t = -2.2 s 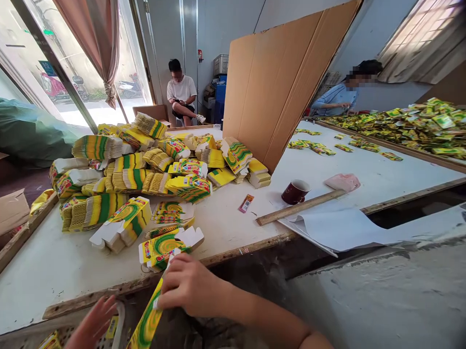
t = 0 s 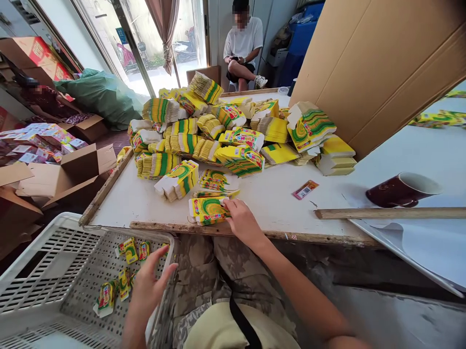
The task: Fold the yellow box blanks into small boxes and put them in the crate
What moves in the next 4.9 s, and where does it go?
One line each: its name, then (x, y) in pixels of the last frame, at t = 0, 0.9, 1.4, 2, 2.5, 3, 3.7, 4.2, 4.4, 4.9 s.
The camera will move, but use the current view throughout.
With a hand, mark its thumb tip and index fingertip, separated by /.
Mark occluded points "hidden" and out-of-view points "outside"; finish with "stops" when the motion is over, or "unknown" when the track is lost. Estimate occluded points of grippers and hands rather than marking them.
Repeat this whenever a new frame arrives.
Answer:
yellow printed box: (209, 207) (188, 254) (197, 253) (196, 263) (197, 263) (128, 274) (119, 312) stops
yellow printed box: hidden (212, 207) (212, 207) (212, 207) (212, 207) (208, 208) (176, 253) (184, 251) (184, 251) (198, 256)
left hand: (173, 263)/(167, 249) (185, 253)/(186, 246) (201, 259)/(195, 241) (206, 261)/(193, 243) (202, 273)/(199, 249) (138, 271)/(117, 259) (171, 250)/(185, 236) (178, 250)/(182, 247) (169, 256)/(178, 243) (205, 265)/(192, 242)
right hand: (229, 217)/(221, 204) (203, 252)/(206, 257) (197, 267)/(193, 244) (196, 274)/(184, 257) (208, 279)/(200, 269) (220, 216)/(218, 203) (197, 273)/(193, 246) (196, 253)/(201, 254) (205, 244)/(202, 247) (195, 254)/(198, 221)

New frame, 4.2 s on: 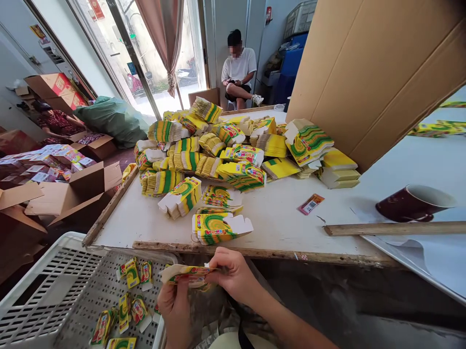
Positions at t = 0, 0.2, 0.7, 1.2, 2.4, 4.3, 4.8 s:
yellow printed box: (188, 274) (188, 274) (203, 279) (195, 284) hidden (153, 288) (153, 288)
yellow printed box: (217, 225) (217, 225) (217, 225) (217, 225) (212, 222) (183, 276) (174, 281)
left hand: (182, 273)/(185, 269) (172, 280)/(181, 264) (210, 290)/(196, 264) unknown
right hand: (201, 276)/(206, 278) (210, 266)/(206, 269) (199, 277)/(201, 241) (197, 300)/(185, 269) (226, 229)/(220, 220) (192, 290)/(203, 258) (193, 315)/(194, 258)

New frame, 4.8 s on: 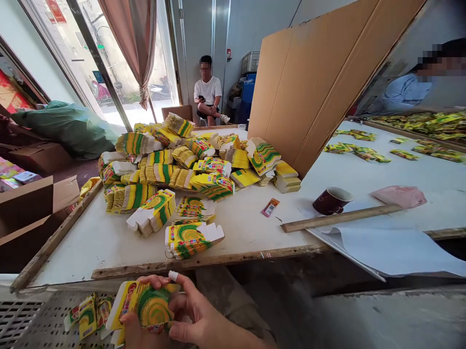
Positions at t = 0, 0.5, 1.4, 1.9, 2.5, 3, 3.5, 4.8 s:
yellow printed box: (144, 305) (149, 293) (187, 301) (185, 303) (176, 303) (115, 307) hidden hidden
yellow printed box: (189, 236) (189, 236) (189, 236) (189, 236) (189, 236) (187, 236) (156, 293) (182, 303)
right hand: (167, 341)/(168, 277) (164, 302)/(166, 294) (178, 302)/(168, 284) (176, 304)/(168, 277) (190, 305)/(179, 302) (194, 254)/(193, 231) (185, 300)/(175, 272) (187, 283)/(178, 276)

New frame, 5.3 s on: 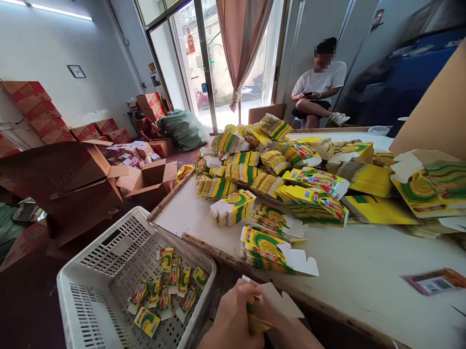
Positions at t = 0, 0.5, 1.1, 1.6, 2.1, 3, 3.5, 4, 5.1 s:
yellow printed box: (262, 310) (251, 297) (228, 282) (157, 259) stops
yellow printed box: (272, 249) (272, 249) (272, 249) (266, 247) (269, 246) (243, 275) (255, 295) (264, 310) (218, 275)
right hand: (262, 295)/(245, 279) (263, 301)/(251, 280) (263, 289)/(264, 261) (285, 264)/(280, 248) (291, 262)/(286, 248) (252, 300)/(252, 291) (266, 316)/(255, 309) (258, 302)/(253, 265) (268, 282)/(269, 257)

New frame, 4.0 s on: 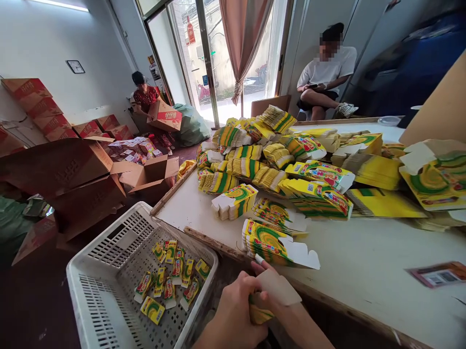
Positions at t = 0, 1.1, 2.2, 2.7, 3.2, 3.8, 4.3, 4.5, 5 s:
yellow printed box: (264, 301) (219, 267) (182, 250) stops
yellow printed box: (274, 241) (274, 241) (233, 266) (230, 272) (233, 277) (244, 264) (243, 269) (241, 266) (247, 268)
left hand: (262, 321)/(261, 289) (217, 287)/(213, 261) (229, 260)/(245, 254) (219, 271)/(242, 267) (227, 281)/(244, 266) (228, 269)/(236, 255) (233, 267)/(243, 270) (231, 262)/(240, 266) (207, 264)/(208, 245)
right hand: (258, 293)/(253, 258) (268, 274)/(270, 250) (249, 278)/(255, 270) (243, 290)/(249, 276) (242, 300)/(245, 272) (256, 278)/(250, 272) (251, 284)/(244, 280) (251, 284)/(244, 288) (270, 281)/(262, 278)

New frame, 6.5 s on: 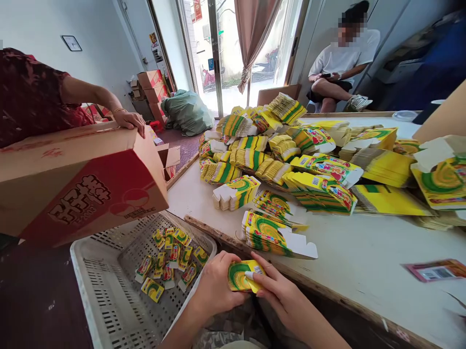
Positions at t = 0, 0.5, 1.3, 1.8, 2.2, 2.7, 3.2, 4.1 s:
yellow printed box: (245, 275) (225, 265) (171, 249) stops
yellow printed box: (272, 232) (272, 232) (265, 229) (234, 254) (230, 258) (248, 255) (258, 276) (248, 280)
left hand: (246, 292)/(242, 266) (221, 282)/(218, 257) (249, 279)/(246, 262) (228, 250)/(238, 240) (218, 251)/(236, 252) (221, 262)/(231, 241) (260, 300)/(251, 261) (253, 302)/(247, 263)
right hand: (260, 287)/(249, 280) (261, 264)/(261, 244) (275, 243)/(277, 235) (251, 275)/(252, 261) (236, 287)/(236, 268) (273, 266)/(260, 264) unknown

